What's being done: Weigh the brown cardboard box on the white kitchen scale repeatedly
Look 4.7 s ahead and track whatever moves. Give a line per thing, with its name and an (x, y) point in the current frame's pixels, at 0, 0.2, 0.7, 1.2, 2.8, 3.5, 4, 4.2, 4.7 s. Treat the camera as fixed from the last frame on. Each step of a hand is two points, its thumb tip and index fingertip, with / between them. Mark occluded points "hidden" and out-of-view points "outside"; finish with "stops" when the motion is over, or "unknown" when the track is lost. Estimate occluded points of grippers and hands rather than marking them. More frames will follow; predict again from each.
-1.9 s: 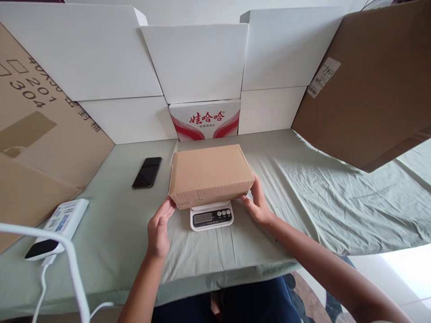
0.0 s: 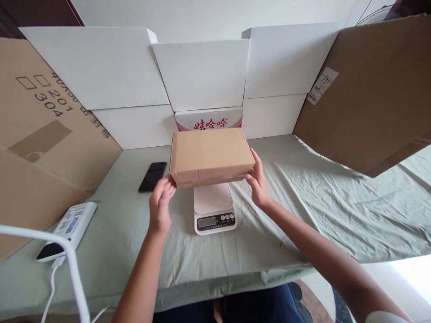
small brown cardboard box: (211, 157) (209, 148) (209, 155) (210, 156) (210, 153) (213, 176) (214, 180) stops
left hand: (165, 189)/(172, 174) (174, 167)/(180, 162) (179, 169)/(184, 165) (162, 170)/(172, 163) (179, 170)/(183, 163) (169, 212)/(178, 195) (169, 214)/(177, 197) (169, 214)/(177, 198) (155, 215)/(162, 193)
right hand: (247, 174)/(250, 149) (234, 160)/(240, 141) (231, 162)/(235, 147) (237, 162)/(244, 148) (233, 166)/(236, 149) (244, 199)/(247, 175) (245, 198)/(248, 175) (245, 198)/(248, 175) (269, 186)/(276, 167)

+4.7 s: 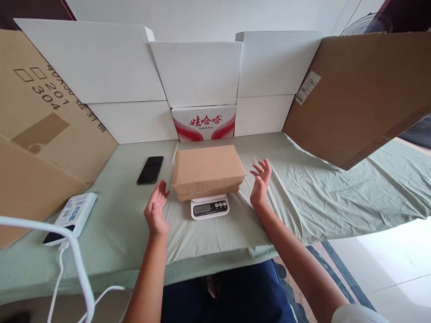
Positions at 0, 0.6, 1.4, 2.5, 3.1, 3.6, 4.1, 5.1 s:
small brown cardboard box: (207, 171) (207, 171) (207, 172) (203, 144) (205, 152) (206, 151) (207, 148) (207, 169)
left hand: (156, 201)/(161, 183) (167, 199)/(174, 188) (167, 200)/(174, 188) (173, 159)/(178, 155) (176, 160)/(182, 158) (173, 160)/(181, 157) (174, 160)/(182, 158) (158, 199)/(173, 187)
right hand: (257, 176)/(264, 160) (245, 179)/(242, 163) (242, 180)/(238, 165) (224, 151)/(228, 135) (227, 155)/(230, 144) (225, 157)/(226, 145) (225, 158)/(228, 143) (235, 184)/(239, 162)

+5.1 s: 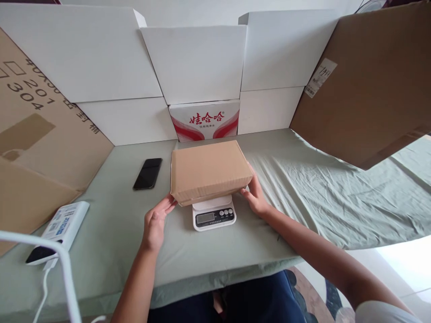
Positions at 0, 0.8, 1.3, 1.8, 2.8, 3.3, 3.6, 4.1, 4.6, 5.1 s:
small brown cardboard box: (210, 172) (209, 175) (209, 175) (210, 176) (210, 176) (210, 176) (210, 176) (210, 177) (206, 140) (207, 151)
left hand: (154, 211)/(172, 194) (155, 212)/(170, 197) (156, 210)/(169, 196) (152, 207)/(163, 188) (160, 200)/(170, 187) (164, 199)/(173, 187) (164, 201)/(173, 187) (167, 208)/(175, 192) (168, 159)/(175, 155) (175, 163)/(182, 161)
right hand: (242, 190)/(246, 164) (243, 191)/(244, 166) (243, 191)/(243, 167) (253, 183)/(252, 162) (257, 175)/(247, 164) (256, 171)/(248, 162) (255, 171)/(245, 162) (252, 185)/(244, 169) (234, 156)/(236, 140) (228, 160)/(231, 147)

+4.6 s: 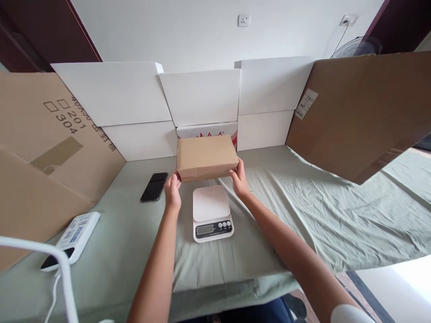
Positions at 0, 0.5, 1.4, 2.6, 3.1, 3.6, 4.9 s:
small brown cardboard box: (207, 157) (208, 167) (208, 168) (207, 166) (208, 184) (210, 190) (210, 190)
left hand: (173, 174)/(180, 171) (179, 177)/(185, 175) (170, 180)/(180, 175) (171, 177)/(182, 173) (160, 225)/(175, 204) (164, 226)/(177, 206) (164, 226)/(177, 208)
right hand: (231, 171)/(234, 157) (227, 175)/(230, 163) (228, 177)/(231, 164) (226, 177)/(229, 163) (235, 205)/(238, 182) (236, 208)/(242, 184) (239, 203)/(245, 182)

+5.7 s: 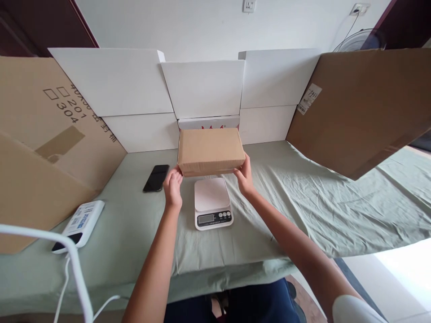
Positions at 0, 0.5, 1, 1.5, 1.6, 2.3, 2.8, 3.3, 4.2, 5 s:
small brown cardboard box: (211, 152) (210, 159) (209, 161) (209, 161) (209, 161) (209, 158) (206, 166) (210, 179) stops
left hand: (175, 174)/(181, 167) (181, 171)/(187, 169) (177, 171)/(181, 167) (178, 172)/(183, 167) (179, 172)/(183, 167) (183, 173)/(184, 168) (176, 188)/(178, 181) (174, 208)/(176, 196) (174, 210)/(176, 198) (169, 209)/(171, 195)
right hand: (234, 169)/(239, 152) (228, 169)/(232, 156) (229, 169)/(232, 157) (230, 169)/(231, 158) (230, 169)/(231, 158) (227, 172)/(230, 158) (229, 181)/(231, 164) (236, 197)/(237, 179) (237, 196)/(237, 178) (243, 191)/(245, 175)

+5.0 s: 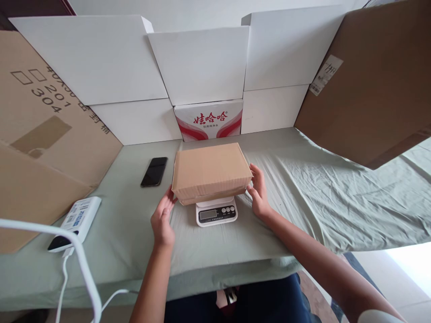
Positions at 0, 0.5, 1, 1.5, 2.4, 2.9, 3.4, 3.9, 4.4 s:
small brown cardboard box: (211, 173) (211, 173) (209, 142) (209, 151) (208, 151) (206, 148) (214, 172) stops
left hand: (166, 205)/(169, 190) (170, 206)/(174, 192) (176, 162)/(181, 157) (179, 163)/(184, 162) (179, 164)/(184, 160) (183, 172)/(182, 163) (184, 205)/(182, 187) (182, 206)/(181, 188) (180, 206)/(175, 186)
right hand: (248, 185)/(250, 166) (243, 188)/(243, 167) (233, 155)/(237, 138) (230, 160)/(232, 146) (231, 160)/(232, 146) (228, 168)/(233, 148) unknown

